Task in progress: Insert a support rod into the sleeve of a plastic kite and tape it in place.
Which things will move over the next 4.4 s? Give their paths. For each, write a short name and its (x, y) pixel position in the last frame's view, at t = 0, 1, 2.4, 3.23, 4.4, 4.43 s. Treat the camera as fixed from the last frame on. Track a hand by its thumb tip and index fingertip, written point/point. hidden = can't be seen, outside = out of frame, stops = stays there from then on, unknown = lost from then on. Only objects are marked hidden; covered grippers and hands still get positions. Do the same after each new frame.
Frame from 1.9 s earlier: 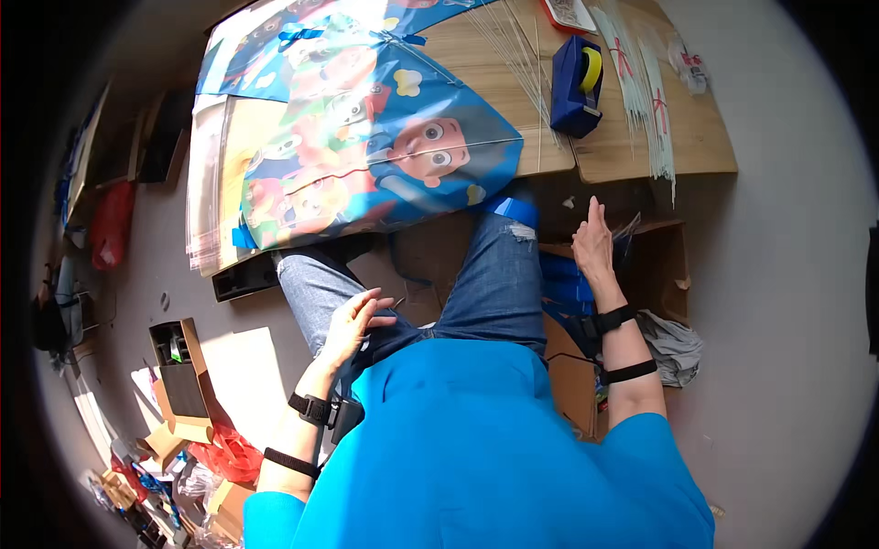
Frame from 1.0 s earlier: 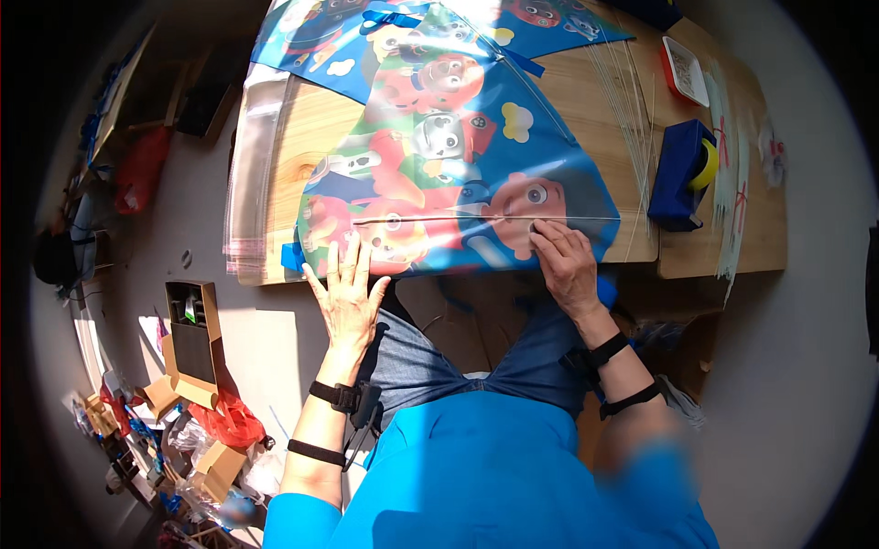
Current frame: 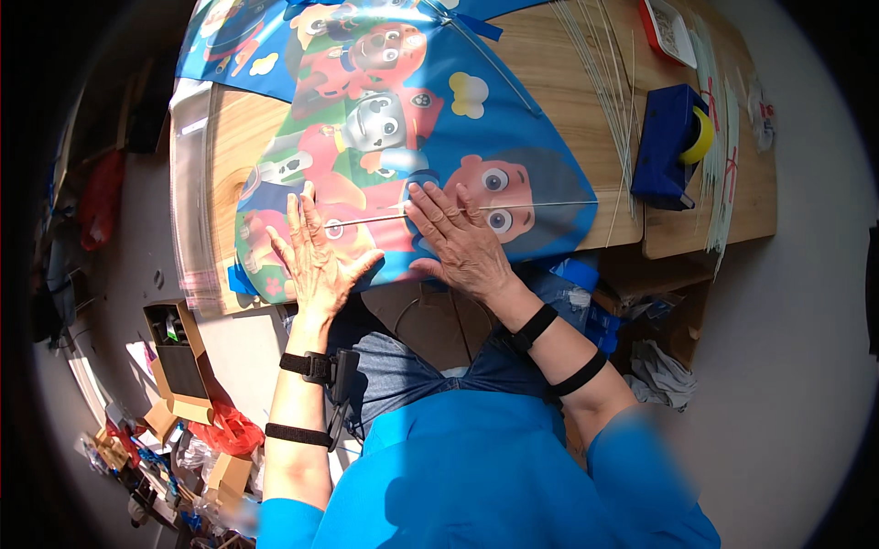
thin white support rod: (460, 211) (459, 201) (429, 157) (447, 238) (457, 215) (456, 214)
left hand: (380, 254)/(307, 190) (380, 257)/(294, 194) (350, 272)/(344, 249) (435, 246)/(439, 235) (429, 225)/(432, 214) (431, 224)/(434, 213)
right hand: (413, 269)/(410, 206) (471, 203)/(473, 194) (522, 178)/(529, 176) (465, 238)/(469, 226) (499, 215)/(496, 208) (499, 215)/(496, 208)

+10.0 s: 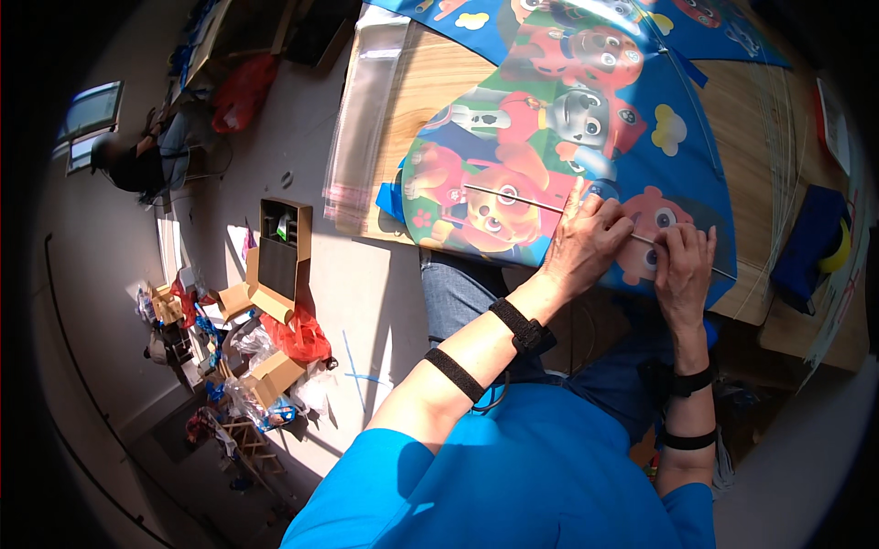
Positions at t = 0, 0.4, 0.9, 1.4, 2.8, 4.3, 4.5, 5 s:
thin white support rod: (632, 235) (630, 235) (620, 231) (628, 234) (626, 234) (617, 229) stops
left hand: (620, 237)/(625, 228) (620, 234)/(625, 227) (614, 239)/(619, 215) (619, 235)/(624, 227) (615, 234)/(621, 226) (494, 202)/(487, 181) (464, 204)/(461, 187) (466, 203)/(463, 188)

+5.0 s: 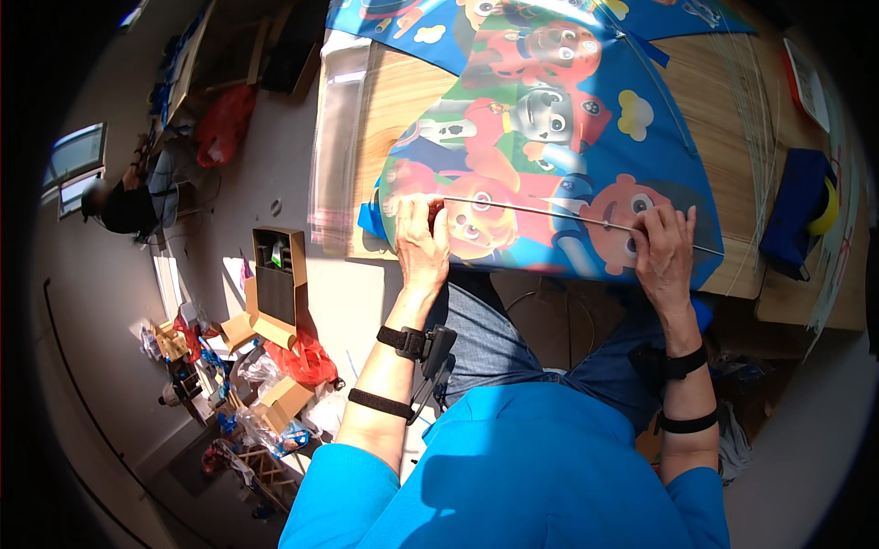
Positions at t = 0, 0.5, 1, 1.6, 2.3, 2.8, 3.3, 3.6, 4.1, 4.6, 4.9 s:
blue cartoon-print plastic kite: (541, 147) (548, 147) (555, 147) stops
thin white support rod: (593, 221) (596, 222) (598, 223) (586, 220) (591, 220) (584, 218) (584, 217) (587, 218) (582, 217) (570, 213) (569, 212)

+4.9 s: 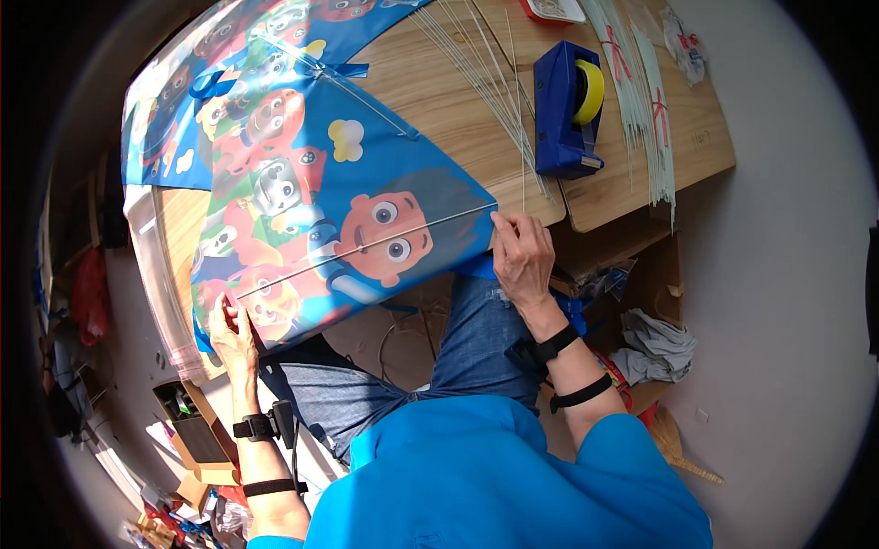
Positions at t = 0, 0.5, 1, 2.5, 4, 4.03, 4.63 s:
blue cartoon-print plastic kite: (302, 205) (303, 204) (303, 204) (299, 214) (289, 214) (294, 211) (288, 219)
left hand: (240, 310)/(223, 294) (240, 310)/(224, 295) (241, 311)/(224, 294) (295, 341)/(281, 323) (314, 350)/(302, 327) (307, 340)/(294, 319) (256, 315)/(231, 290)
right hand: (503, 233)/(499, 212) (501, 228)/(497, 207) (501, 228)/(499, 205) (486, 261)/(485, 252) (521, 255)/(516, 243) (524, 255)/(519, 243) (346, 221)/(344, 215)

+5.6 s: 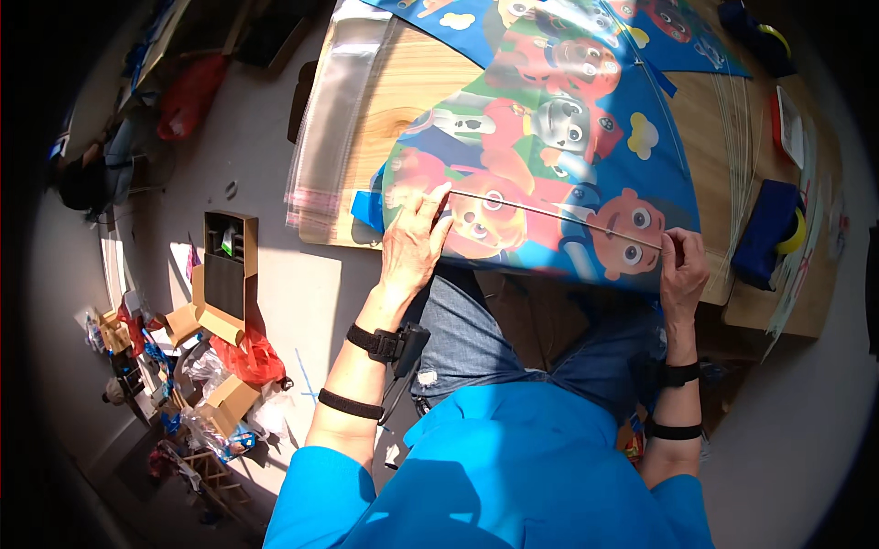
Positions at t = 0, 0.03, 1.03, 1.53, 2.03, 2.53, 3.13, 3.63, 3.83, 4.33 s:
blue cartoon-print plastic kite: (559, 156) (560, 158) (557, 156) (563, 154) (568, 155) (566, 149) (557, 138) (613, 188) stops
thin white support rod: (582, 224) (583, 225) (586, 225) (583, 225) (577, 226) (571, 222) (563, 211) (616, 241) stops
thin white support rod: (748, 214) (748, 214) (748, 214) (748, 214) (748, 214) (748, 214) (734, 202) (738, 283) (709, 332) (687, 365)
left hand: (450, 220)/(448, 185) (450, 220)/(448, 185) (449, 220)/(448, 188) (442, 220)/(438, 177) (432, 217)/(428, 175) (427, 216)/(420, 173) (414, 214)/(413, 172) (678, 343)/(678, 317) (716, 337)/(710, 329) (678, 381)/(676, 366)
right hand: (665, 237)/(668, 238) (669, 229)/(672, 231) (635, 207)/(648, 205) (628, 206)/(642, 205) (622, 203)/(638, 204) (628, 198)/(639, 199) (698, 269)/(700, 275) (690, 351)/(689, 353) (654, 408)/(653, 409) (604, 440)/(608, 435)

